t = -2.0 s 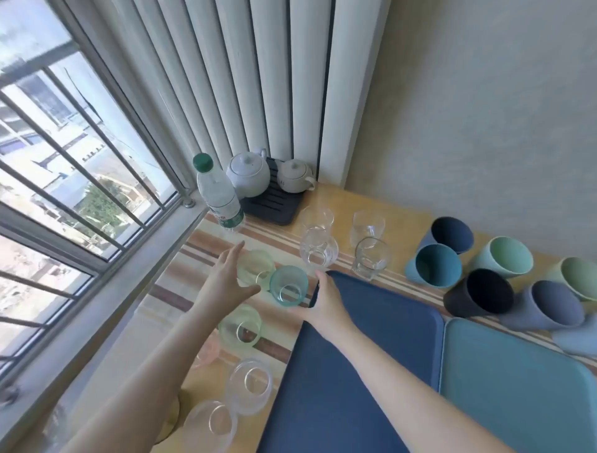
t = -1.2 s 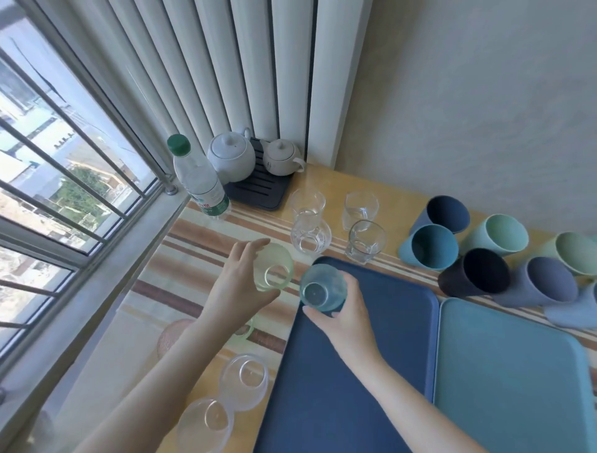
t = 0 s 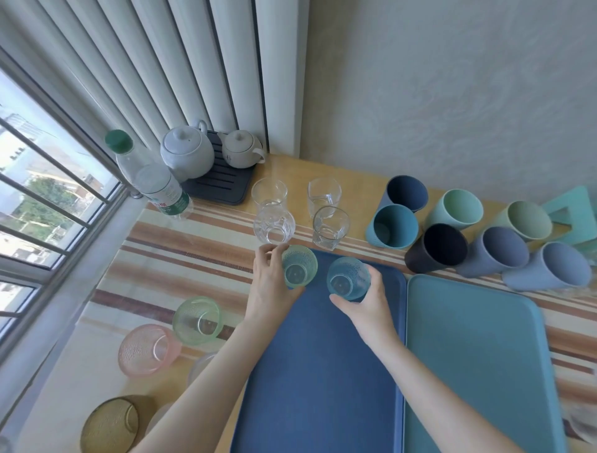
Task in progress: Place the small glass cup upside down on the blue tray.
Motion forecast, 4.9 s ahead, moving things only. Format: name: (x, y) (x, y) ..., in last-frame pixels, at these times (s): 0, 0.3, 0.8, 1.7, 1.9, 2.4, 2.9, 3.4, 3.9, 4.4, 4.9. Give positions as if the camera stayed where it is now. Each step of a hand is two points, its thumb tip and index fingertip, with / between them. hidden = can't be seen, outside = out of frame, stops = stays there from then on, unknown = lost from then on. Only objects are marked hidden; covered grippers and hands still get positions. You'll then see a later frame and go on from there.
green textured glass cup: (198, 321) (198, 321) (198, 321) (198, 321) (203, 321) (282, 324) stops
frosted clear glass cup: (200, 368) (200, 368) (200, 368) (200, 368) (213, 383) (347, 332) (340, 340) stops
pink textured glass cup: (149, 350) (149, 350) (149, 350) (149, 350) (149, 350) (149, 350) (149, 350) (149, 350) (149, 350) (148, 356) (229, 391)
frosted clear glass cup: (159, 417) (159, 417) (159, 417) (159, 417) (159, 417) (159, 417) (159, 417) (159, 417) (159, 417) (168, 447) (317, 417)
left hand: (300, 287)/(286, 245) (300, 286)/(287, 244) (299, 288)/(288, 245) (193, 348)/(206, 285) (210, 341)/(210, 284) (289, 346)/(274, 294) (286, 347)/(276, 297) (216, 346)/(214, 310) (156, 375)/(131, 320) (171, 370)/(153, 316) (248, 409)/(233, 346)
right hand: (329, 297)/(355, 265) (329, 296)/(354, 263) (323, 295)/(350, 263) (217, 410)/(223, 341) (214, 401)/(223, 350) (327, 354)/(354, 319) (319, 363)/(346, 328) (306, 427)/(322, 377) (214, 449)/(210, 378) outside/(169, 392) (301, 446)/(328, 378)

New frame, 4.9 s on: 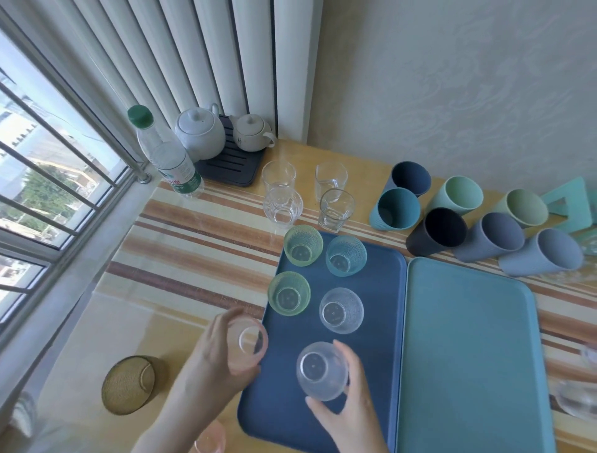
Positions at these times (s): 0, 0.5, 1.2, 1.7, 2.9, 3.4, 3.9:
pink textured glass cup: (243, 343) (275, 348) stops
frosted clear glass cup: (322, 371) (338, 360) stops
pink textured glass cup: (211, 439) (211, 439) (211, 439) (195, 452) hidden (260, 411) (260, 411)
dark amber glass cup: (132, 384) (132, 384) (132, 384) (138, 385) hidden (339, 443) (339, 438)
left hand: (257, 368)/(245, 310) (282, 373)/(279, 320) (153, 398)/(138, 347) (165, 408)/(137, 351) unknown
right hand: (305, 402)/(331, 343) (318, 386)/(346, 336) (293, 417)/(297, 400) outside/(200, 422) (151, 3)/outside unknown

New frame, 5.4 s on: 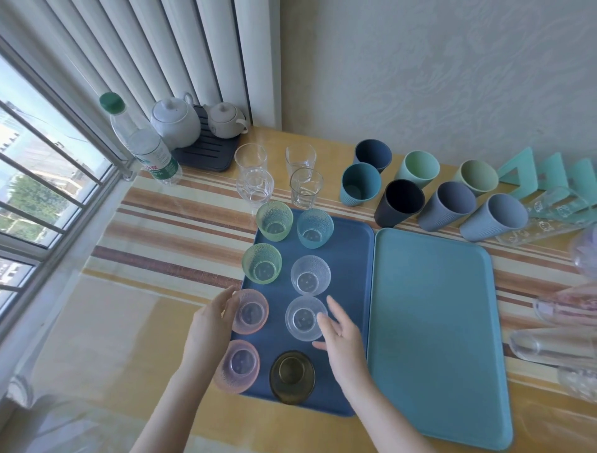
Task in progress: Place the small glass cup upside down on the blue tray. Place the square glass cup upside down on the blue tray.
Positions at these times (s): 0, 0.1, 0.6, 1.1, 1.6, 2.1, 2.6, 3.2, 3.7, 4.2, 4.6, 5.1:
round faceted clear glass: (255, 187) (255, 187) (255, 187) (255, 187) (255, 187) (255, 187) (258, 181) (230, 156) (366, 280) (361, 285) (359, 280) (356, 280)
square clear glass with dark rim: (305, 188) (305, 188) (305, 188) (305, 188) (305, 188) (305, 188) (303, 185) (327, 170) (379, 237) (357, 231) stops
left hand: (237, 297)/(236, 286) (240, 294)/(239, 285) (237, 301)/(242, 291) (247, 255)/(238, 245) (246, 255)/(251, 246) (239, 212)/(221, 193) (277, 194)/(239, 176) (254, 170)/(219, 138) (371, 304)/(358, 256) (364, 328)/(354, 279) (367, 300)/(358, 246) (347, 238)/(361, 198)
right hand: (321, 314)/(329, 292) (321, 319)/(324, 296) (312, 336)/(315, 316) (318, 272)/(330, 256) (325, 269)/(320, 256) (327, 223)/(339, 203) (294, 199)/(316, 172) (317, 189)/(337, 152) (373, 253)/(386, 216) (354, 249)/(366, 213) (378, 251)/(385, 218) (346, 307)/(368, 260)

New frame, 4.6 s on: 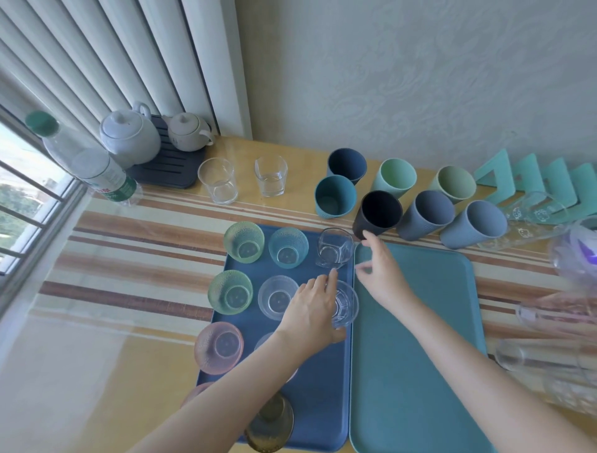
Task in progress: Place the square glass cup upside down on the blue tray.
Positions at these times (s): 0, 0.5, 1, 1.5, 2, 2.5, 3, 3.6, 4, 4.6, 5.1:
small round clear glass: (218, 180) (218, 180) (218, 180) (218, 180) (218, 180) (221, 180) (241, 198) outside (334, 442) (332, 437) (331, 438)
square clear glass: (271, 176) (271, 176) (271, 176) (271, 176) (271, 176) (269, 176) (312, 184) (382, 372) (342, 367) (333, 366) (332, 367)
left hand: (347, 325)/(335, 266) (323, 258)/(336, 214) (333, 261)/(344, 223) (330, 248)/(329, 218) (217, 199)/(192, 156) (230, 189)/(211, 153) (261, 221)/(243, 166) outside/(353, 416) outside/(337, 415) outside/(333, 408) (310, 402)/(312, 356)
right hand: (357, 269)/(362, 233) (325, 333)/(346, 280) (319, 331)/(340, 289) (339, 326)/(354, 280) (287, 200)/(293, 147) (279, 187)/(272, 148) (301, 207)/(318, 163) (368, 396)/(381, 340) (332, 390)/(343, 335) (320, 392)/(336, 332) outside/(343, 407)

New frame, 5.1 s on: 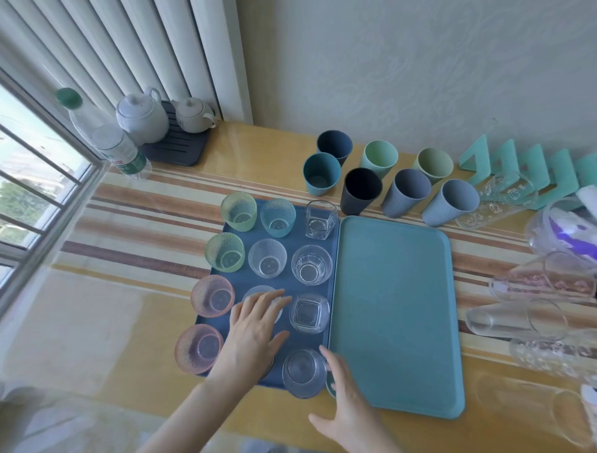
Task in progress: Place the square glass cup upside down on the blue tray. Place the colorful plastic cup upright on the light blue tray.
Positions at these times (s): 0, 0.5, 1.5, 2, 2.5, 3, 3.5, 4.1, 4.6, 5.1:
teal plastic cup: (321, 174) (321, 174) (321, 174) (325, 171) (357, 186) (380, 215) (371, 227) stops
black plastic cup: (360, 191) (360, 191) (360, 191) (358, 188) (410, 203) (417, 224) (412, 233) stops
left hand: (289, 341)/(291, 302) (303, 349)/(303, 295) (310, 214)/(297, 175) (333, 190)/(313, 152) (361, 207)/(352, 160) (385, 235)/(375, 192) (373, 245)/(365, 202) (374, 245)/(366, 202) (352, 178)/(336, 143) (344, 166)/(328, 127)
right hand: (308, 413)/(317, 348) (290, 396)/(307, 346) (370, 249)/(393, 212) (345, 196)/(376, 176) (396, 218)/(429, 180) (403, 237)/(433, 204) (399, 247)/(427, 215) (401, 247)/(426, 212) (416, 208)/(446, 175) (362, 166)/(394, 140)

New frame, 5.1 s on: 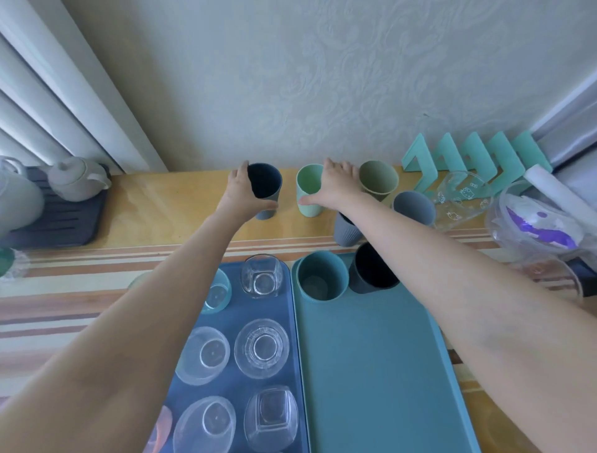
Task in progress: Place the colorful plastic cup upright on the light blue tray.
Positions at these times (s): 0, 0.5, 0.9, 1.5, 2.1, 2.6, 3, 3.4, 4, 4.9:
teal plastic cup: (322, 276) (322, 276) (322, 276) (322, 276) (322, 276) (322, 276) (331, 274) (326, 272) (342, 284) (342, 284)
black plastic cup: (373, 269) (373, 269) (373, 269) (373, 269) (373, 269) (373, 269) (373, 272) (378, 274) (383, 278) (383, 278)
navy ribbed plastic cup: (263, 187) (271, 168) (347, 368) (331, 344) (332, 338) (331, 337) (331, 337) (331, 337) (336, 341) (341, 346)
mint green plastic cup: (312, 189) (389, 171) (442, 337) (394, 334) (393, 335) (394, 335) (394, 335) (394, 335) (396, 336) (407, 345)
left hand: (278, 203)/(248, 161) (293, 198)/(254, 132) (375, 411)/(340, 323) (348, 370)/(317, 311) (353, 365)/(315, 306) (339, 291)/(311, 239) (349, 293)/(327, 243) (341, 288)/(320, 239) (353, 389)/(343, 305) (359, 276)/(343, 230)
right hand: (298, 199)/(328, 160) (368, 201)/(410, 132) (416, 370)/(445, 300) (377, 359)/(402, 305) (374, 363)/(402, 302) (370, 287)/(389, 232) (361, 291)/(374, 241) (365, 288)/(389, 234) (385, 366)/(404, 304) (433, 272)/(456, 225)

